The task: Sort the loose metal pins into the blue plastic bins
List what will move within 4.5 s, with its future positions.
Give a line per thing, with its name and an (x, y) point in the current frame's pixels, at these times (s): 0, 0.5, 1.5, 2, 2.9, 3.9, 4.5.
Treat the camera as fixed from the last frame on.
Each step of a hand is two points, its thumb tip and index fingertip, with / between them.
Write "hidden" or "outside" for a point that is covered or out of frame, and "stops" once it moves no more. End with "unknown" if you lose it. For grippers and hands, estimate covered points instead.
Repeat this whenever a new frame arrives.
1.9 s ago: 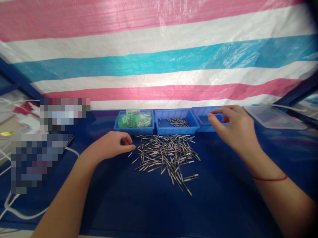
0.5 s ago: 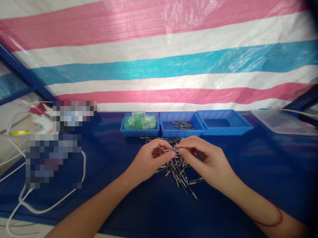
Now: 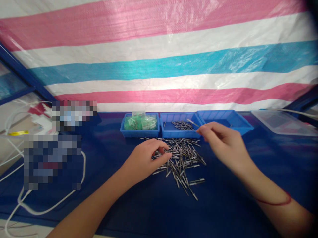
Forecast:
thin metal pin: hidden hidden (171, 150) (176, 151) (176, 140) (215, 120) (215, 120)
left hand: (171, 156)/(168, 152) (161, 167)/(156, 166) (169, 151)/(168, 156) (178, 157)/(178, 160) (173, 155)/(169, 148) (168, 153)/(168, 155) (173, 153)/(175, 152)
right hand: (202, 129)/(199, 136) (215, 122)/(220, 129) (177, 151)/(173, 151) (179, 153)/(179, 153) (181, 145)/(177, 149) (175, 150)/(173, 147) (179, 148)/(178, 152)

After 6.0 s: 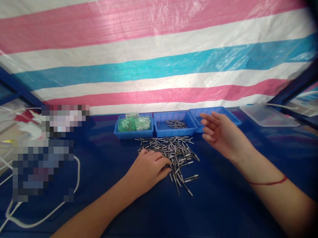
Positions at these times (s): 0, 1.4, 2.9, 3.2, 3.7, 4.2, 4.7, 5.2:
thin metal pin: hidden hidden (166, 153) (164, 152) (202, 113) hidden hidden hidden
left hand: (171, 170)/(170, 167) (162, 164)/(162, 162) (170, 156)/(171, 156) (166, 154)/(165, 154) (169, 162)/(169, 155) (165, 163)/(165, 162) (164, 154)/(166, 155) (169, 156)/(170, 156)
right hand: (210, 113)/(203, 116) (172, 150)/(170, 156) (171, 155)/(165, 153) (173, 152)/(167, 153) (201, 121)/(196, 122) (196, 123)/(190, 128) (167, 153)/(167, 154) (171, 152)/(170, 153)

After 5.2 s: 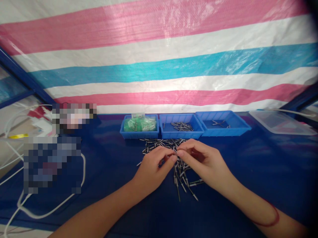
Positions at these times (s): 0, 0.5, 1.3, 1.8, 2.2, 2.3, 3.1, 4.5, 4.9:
thin metal pin: hidden hidden hidden hidden hidden hidden (175, 163) (176, 139) hidden
left hand: (176, 158)/(177, 158) (176, 158)/(172, 157) (185, 181)/(177, 163) (181, 179)/(178, 177) (178, 177)/(176, 173) (179, 179)/(175, 173) (171, 166)/(175, 165) (175, 157)/(172, 150) (176, 170)/(175, 162)
right hand: (178, 154)/(177, 155) (179, 155)/(176, 156) (224, 115)/(214, 118) (195, 133)/(189, 140) (185, 143)/(182, 153) (185, 144)/(182, 154) (181, 148)/(181, 158) (184, 144)/(182, 147) (215, 119)/(208, 121)

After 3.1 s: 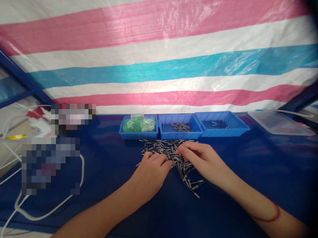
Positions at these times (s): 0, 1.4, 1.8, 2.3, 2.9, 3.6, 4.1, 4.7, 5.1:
thin metal pin: (173, 163) (175, 139) hidden hidden hidden hidden hidden hidden hidden
thin metal pin: hidden hidden hidden hidden (168, 158) (174, 151) (170, 157) (192, 123) hidden
left hand: (169, 167)/(174, 166) (173, 158)/(170, 150) (174, 171)/(174, 163) (170, 167)/(170, 165) (166, 160)/(168, 159) (172, 157)/(175, 152) (176, 159)/(173, 160) (174, 162)/(171, 151) (172, 168)/(171, 166)
right hand: (179, 149)/(180, 159) (182, 144)/(181, 147) (214, 120)/(206, 121) (188, 137)/(184, 142) (179, 148)/(179, 156) (176, 150)/(174, 152) (175, 156)/(172, 154) (195, 132)/(190, 134) (213, 121)/(205, 123)

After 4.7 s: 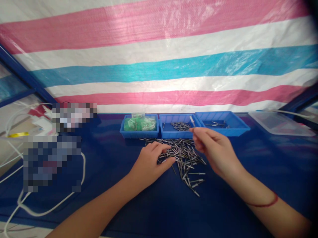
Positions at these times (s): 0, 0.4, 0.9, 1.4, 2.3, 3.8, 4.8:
left hand: (174, 160)/(172, 150) (173, 166)/(172, 164) (168, 154)/(169, 155) (171, 153)/(171, 155) (172, 154)/(169, 154) (193, 184)/(193, 183) (176, 154)/(174, 152)
right hand: (195, 131)/(190, 132) (213, 120)/(206, 122) (181, 144)/(178, 146) (175, 152)/(173, 151) (176, 154)/(173, 155) (187, 137)/(184, 142) (173, 150)/(173, 156)

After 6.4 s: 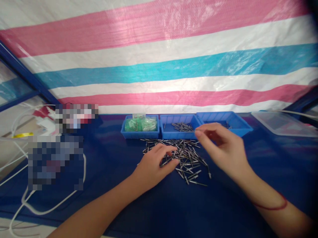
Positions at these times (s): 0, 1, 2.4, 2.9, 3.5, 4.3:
thin metal pin: hidden hidden (176, 154) (173, 153) (209, 116) hidden
left hand: (179, 163)/(179, 152) (182, 175)/(182, 172) (177, 157)/(178, 160) (175, 156)/(174, 155) (181, 167)/(179, 159) (174, 156)/(175, 158)
right hand: (199, 134)/(198, 134) (192, 138)/(192, 124) (178, 152)/(180, 154) (179, 152)/(176, 153) (208, 123)/(203, 126) (183, 146)/(180, 147)

